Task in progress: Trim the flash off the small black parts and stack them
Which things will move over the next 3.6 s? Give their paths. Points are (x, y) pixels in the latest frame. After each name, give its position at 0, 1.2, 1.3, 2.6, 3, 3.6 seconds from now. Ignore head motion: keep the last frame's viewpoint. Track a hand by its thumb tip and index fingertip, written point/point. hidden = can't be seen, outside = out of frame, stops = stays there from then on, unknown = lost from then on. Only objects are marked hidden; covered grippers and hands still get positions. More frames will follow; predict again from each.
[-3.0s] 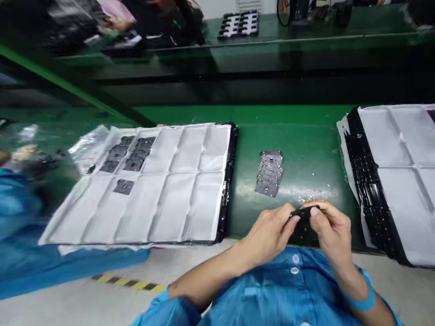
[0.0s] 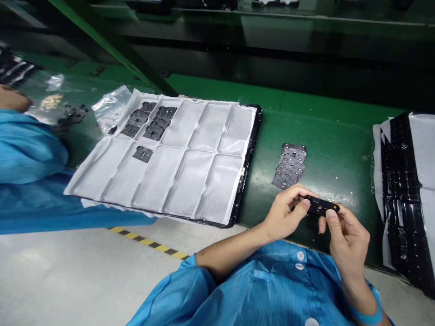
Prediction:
small black plastic plate: (320, 206) (318, 210) (318, 210) (313, 212) (308, 214) (300, 204)
left hand: (313, 200)/(317, 202) (313, 197)/(309, 207) (313, 198)/(309, 207) (310, 206)/(307, 210) (306, 208)/(302, 213) (292, 201)/(298, 202)
right hand: (328, 211)/(322, 213) (328, 211)/(321, 207) (327, 212)/(321, 207) (325, 210)/(315, 208) (321, 210)/(313, 211) (308, 214)/(304, 210)

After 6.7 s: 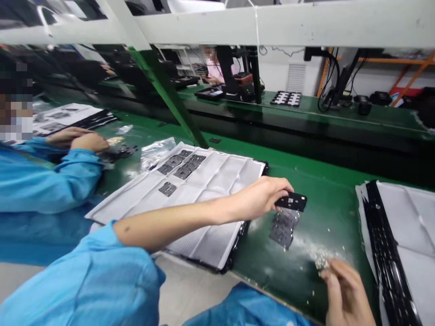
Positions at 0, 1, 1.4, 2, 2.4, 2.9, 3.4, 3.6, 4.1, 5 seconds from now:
small black plastic plate: (291, 201) (320, 267) (316, 264) (317, 264) (318, 263) (316, 260) (313, 263) (313, 263) (314, 263) (320, 257)
left hand: (287, 191)/(292, 198) (309, 269)/(302, 282) (306, 265)/(298, 277) (306, 266)/(300, 278) (306, 263)/(298, 274) (305, 256)/(301, 271) (301, 250)/(294, 266) (301, 253)/(295, 266) (303, 251)/(296, 266) (307, 252)/(313, 249)
right hand: (331, 275)/(330, 267) (328, 263)/(318, 260) (326, 261)/(314, 260) (326, 260)/(314, 260) (326, 267)/(315, 260) (323, 266)/(321, 284) (318, 270)/(317, 292) (319, 269)/(316, 291) (320, 269)/(316, 288) (325, 263)/(320, 281)

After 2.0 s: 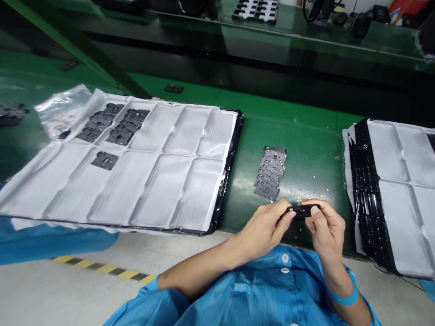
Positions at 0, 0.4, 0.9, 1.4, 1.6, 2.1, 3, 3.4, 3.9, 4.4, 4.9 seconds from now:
small black plastic plate: (303, 210) (303, 208) (302, 207) (299, 209) (299, 210) (300, 209) (306, 204) (308, 204) (322, 200) (321, 200) (305, 205)
left hand: (292, 213)/(286, 224) (292, 211)/(285, 221) (291, 205)/(287, 218) (287, 201)/(280, 215) (286, 203)/(281, 215) (288, 201)/(282, 215) (292, 202)/(299, 198) (290, 214)/(299, 207) (291, 211)/(302, 215) (298, 204)/(298, 207) (295, 200)/(300, 197)
right hand: (311, 205)/(300, 207) (311, 210)/(301, 206) (309, 210)/(306, 224) (304, 214)/(303, 232) (304, 214)/(301, 230) (306, 213)/(301, 228) (310, 207)/(305, 222) (312, 209)/(305, 221) (327, 203)/(318, 208) (326, 204)/(317, 210) (309, 209)/(302, 222)

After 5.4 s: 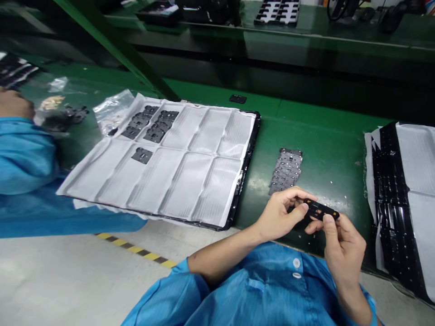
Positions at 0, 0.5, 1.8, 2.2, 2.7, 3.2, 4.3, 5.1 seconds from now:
small black plastic plate: (321, 211) (318, 211) (317, 214) (318, 213) (319, 218) (308, 215) (282, 196) (278, 196)
small black plastic plate: (238, 99) (238, 99) (238, 99) (238, 99) (238, 99) (238, 99) (238, 99) (277, 102)
left hand: (310, 206)/(316, 203) (311, 203)/(314, 204) (316, 206)/(310, 211) (316, 205)/(312, 211) (317, 213)/(313, 217) (308, 209)/(306, 211) (275, 194)/(278, 189) (276, 111)/(277, 103)
right hand: (325, 216)/(317, 226) (322, 215)/(314, 223) (327, 213)/(321, 211) (329, 212)/(321, 212) (329, 212)/(321, 218) unknown

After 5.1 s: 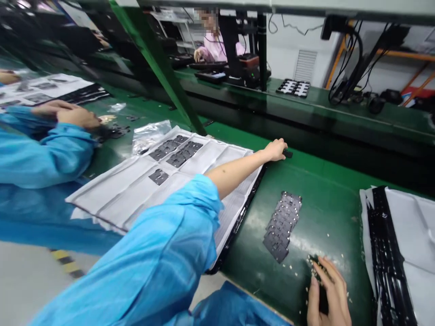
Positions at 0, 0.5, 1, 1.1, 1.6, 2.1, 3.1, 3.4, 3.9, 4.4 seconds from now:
small black plastic plate: (286, 153) (298, 154) (320, 268) (321, 271) (317, 273) (314, 268) (315, 266) (311, 267) stops
left hand: (284, 158)/(286, 151) (298, 155)/(297, 158) (310, 257)/(307, 264) (309, 262)/(302, 269) (305, 272)/(295, 283) (303, 269)/(292, 278) (305, 266)/(296, 275) (301, 258)/(294, 275) (297, 257)/(289, 270) (299, 255)/(289, 268)
right hand: (315, 279)/(311, 266) (317, 279)/(314, 268) (320, 259)/(315, 247) (320, 263)/(313, 258) (323, 268)/(311, 265) (322, 269)/(311, 266) (322, 276)/(312, 263) (318, 272)/(311, 276) (314, 276)/(307, 271) (315, 276)/(307, 269)

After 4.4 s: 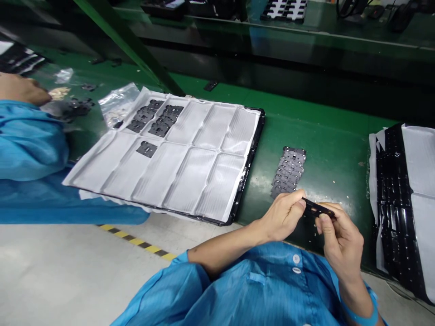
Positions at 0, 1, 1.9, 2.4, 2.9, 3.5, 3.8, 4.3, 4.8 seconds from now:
left hand: (305, 200)/(295, 212) (303, 207)/(299, 214) (313, 199)/(309, 211) (314, 201)/(308, 210) (311, 199)/(305, 211) (315, 203)/(304, 214) (316, 202)/(306, 213) (314, 203)/(307, 215) (313, 205)/(307, 219)
right hand: (321, 215)/(313, 211) (323, 213)/(316, 216) (327, 212)/(320, 216) (323, 214)/(318, 216) (320, 215)/(315, 215) (325, 211)/(320, 208) (328, 210)/(321, 209) stops

